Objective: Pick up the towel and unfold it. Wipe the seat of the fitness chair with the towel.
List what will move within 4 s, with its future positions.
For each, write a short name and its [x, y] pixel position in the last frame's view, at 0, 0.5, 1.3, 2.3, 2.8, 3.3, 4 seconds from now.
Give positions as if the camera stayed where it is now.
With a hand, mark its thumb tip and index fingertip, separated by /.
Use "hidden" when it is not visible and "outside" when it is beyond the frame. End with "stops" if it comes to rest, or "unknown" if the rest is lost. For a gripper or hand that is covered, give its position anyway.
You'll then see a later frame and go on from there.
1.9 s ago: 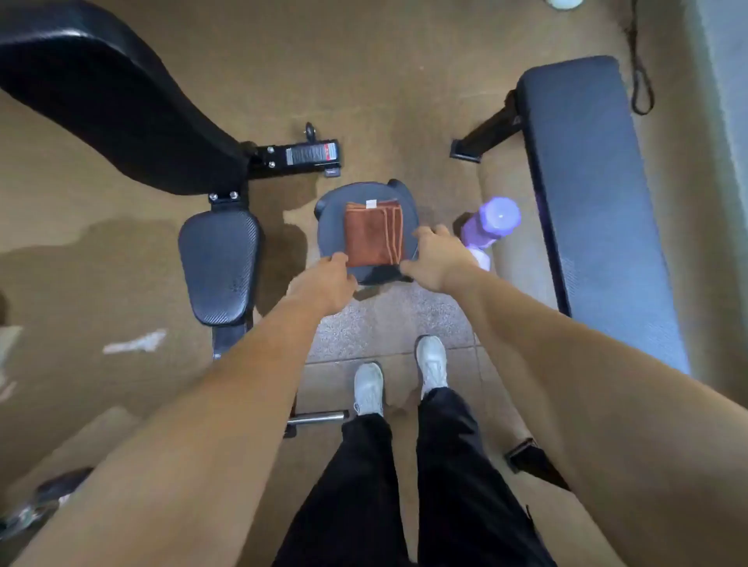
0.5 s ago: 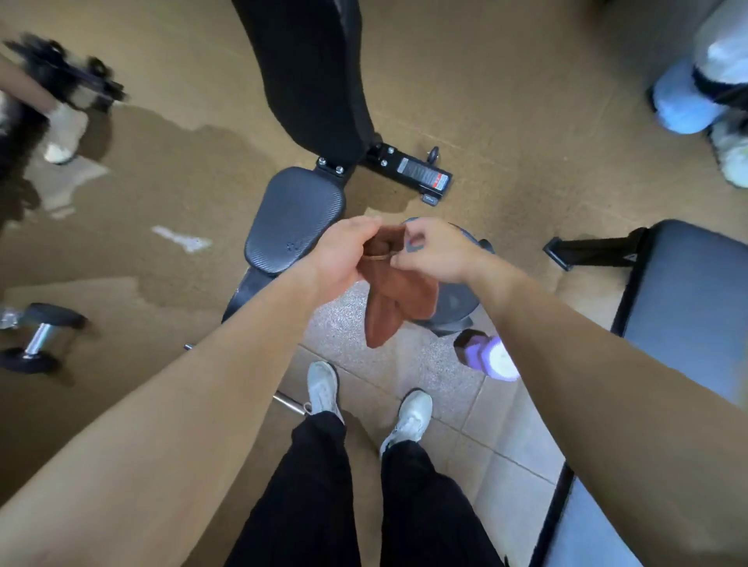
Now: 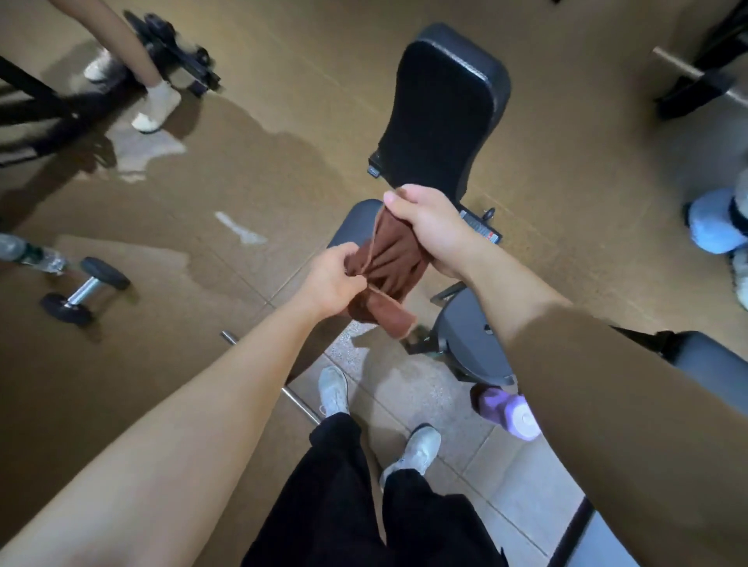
brown towel: [387, 267] [379, 180] [375, 222] [368, 218] [372, 219] [348, 256] [333, 272]
left hand: [359, 281]/[358, 278] [311, 203]/[322, 205] [339, 204]/[331, 190] [358, 235]/[357, 215] [362, 232]/[359, 213] [343, 265]/[333, 245] [325, 295]/[316, 280]
right hand: [381, 201]/[391, 219] [398, 92]/[405, 109] [405, 221]/[404, 211] [365, 237]/[372, 221] [370, 236]/[376, 219] [351, 270]/[347, 251] [329, 297]/[331, 279]

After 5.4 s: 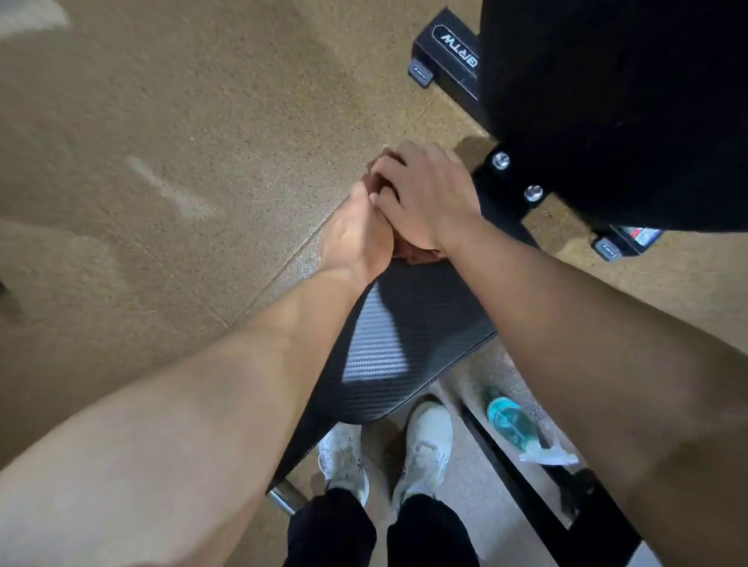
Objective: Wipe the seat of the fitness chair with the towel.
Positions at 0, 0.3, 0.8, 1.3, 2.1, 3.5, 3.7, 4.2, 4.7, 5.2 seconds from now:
brown towel: [403, 228] [457, 215] [424, 202] [505, 235] [518, 264] [455, 306] [435, 316] [345, 387] [355, 343] [342, 371]
left hand: [373, 195]/[373, 194] [459, 166]/[458, 159] [382, 181]/[377, 178] [519, 224]/[521, 214] [541, 226]/[519, 221] [446, 355]/[464, 312] [416, 370]/[429, 325] [314, 411]/[295, 365] [295, 313]/[309, 313] [355, 410]/[301, 387]
right hand: [379, 189]/[385, 179] [472, 193]/[484, 173] [388, 177]/[392, 160] [523, 245]/[540, 226] [556, 223]/[530, 236] [486, 342]/[473, 329] [456, 361]/[469, 353] [361, 433]/[390, 396] [286, 360]/[295, 302] [401, 392]/[362, 358]

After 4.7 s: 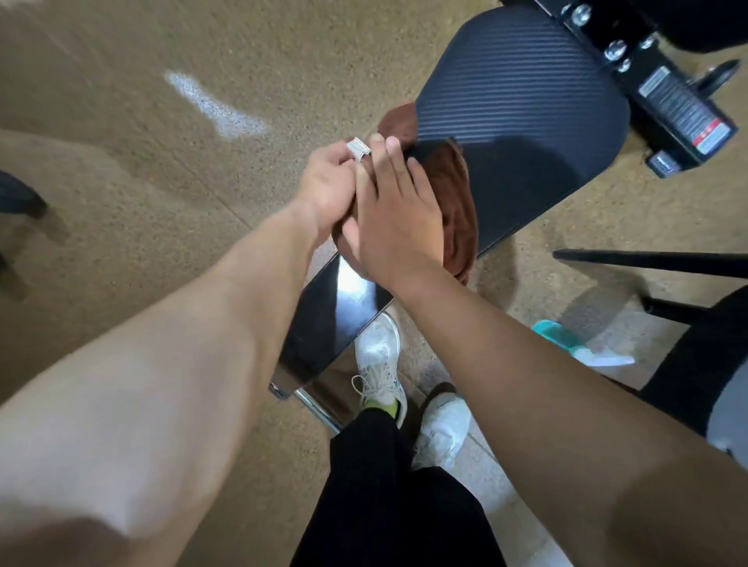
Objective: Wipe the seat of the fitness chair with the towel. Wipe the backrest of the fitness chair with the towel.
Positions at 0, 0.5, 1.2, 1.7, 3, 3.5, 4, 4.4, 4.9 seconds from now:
brown towel: [427, 199] [413, 228] [446, 147] [431, 194] [538, 91] [480, 156] outside hidden hidden
left hand: [365, 167]/[380, 166] [429, 259]/[372, 242] [416, 100]/[425, 98] [388, 205]/[380, 159] [562, 12]/[546, 30] [468, 194]/[463, 162] outside unknown
right hand: [356, 215]/[367, 153] [466, 264]/[436, 210] [413, 140]/[422, 82] [402, 245]/[408, 178] [566, 44]/[590, 14] [482, 217]/[501, 159] outside unknown

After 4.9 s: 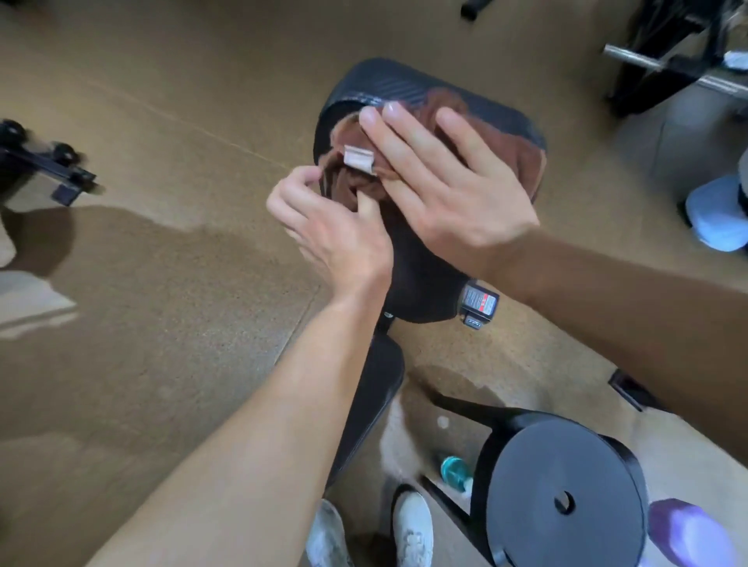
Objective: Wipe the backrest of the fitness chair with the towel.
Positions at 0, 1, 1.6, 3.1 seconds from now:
brown towel: [421, 152] [378, 200] [348, 222] [428, 254]
left hand: [355, 190]/[322, 170] [347, 244]/[334, 215] [318, 252]/[315, 243] [402, 273]/[400, 260]
right hand: [401, 174]/[383, 135] [372, 237]/[337, 200] [333, 244]/[316, 218] [449, 283]/[413, 257]

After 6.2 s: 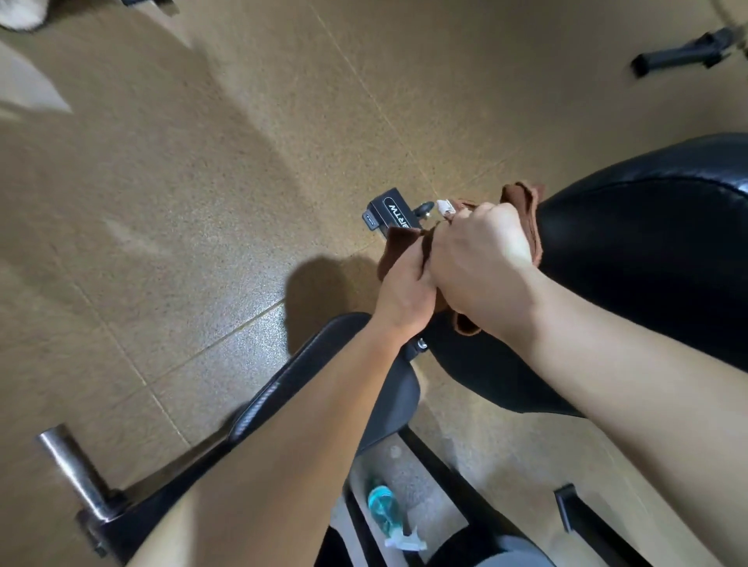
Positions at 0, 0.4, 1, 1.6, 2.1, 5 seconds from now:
brown towel: [465, 251] [450, 256] [433, 261] [637, 183] outside [474, 397]

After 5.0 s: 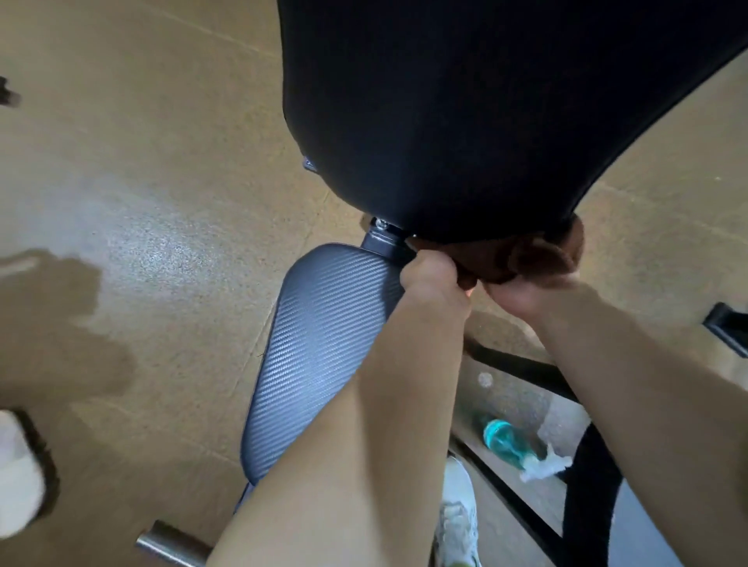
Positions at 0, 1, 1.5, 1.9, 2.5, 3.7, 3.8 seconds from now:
brown towel: [503, 255] [447, 254] [428, 249] [333, 205] [432, 255] [420, 379] [416, 444]
left hand: [441, 259]/[450, 249] [388, 227]/[402, 218] [362, 202]/[381, 201] [261, 121]/[310, 119] [383, 212]/[412, 192] [397, 336]/[407, 337] [397, 387]/[403, 381]
right hand: [540, 206]/[506, 203] [484, 239]/[466, 227] [500, 237]/[482, 217] [394, 218]/[369, 193] [503, 255]/[485, 227] [462, 380]/[436, 369] [464, 422]/[443, 412]

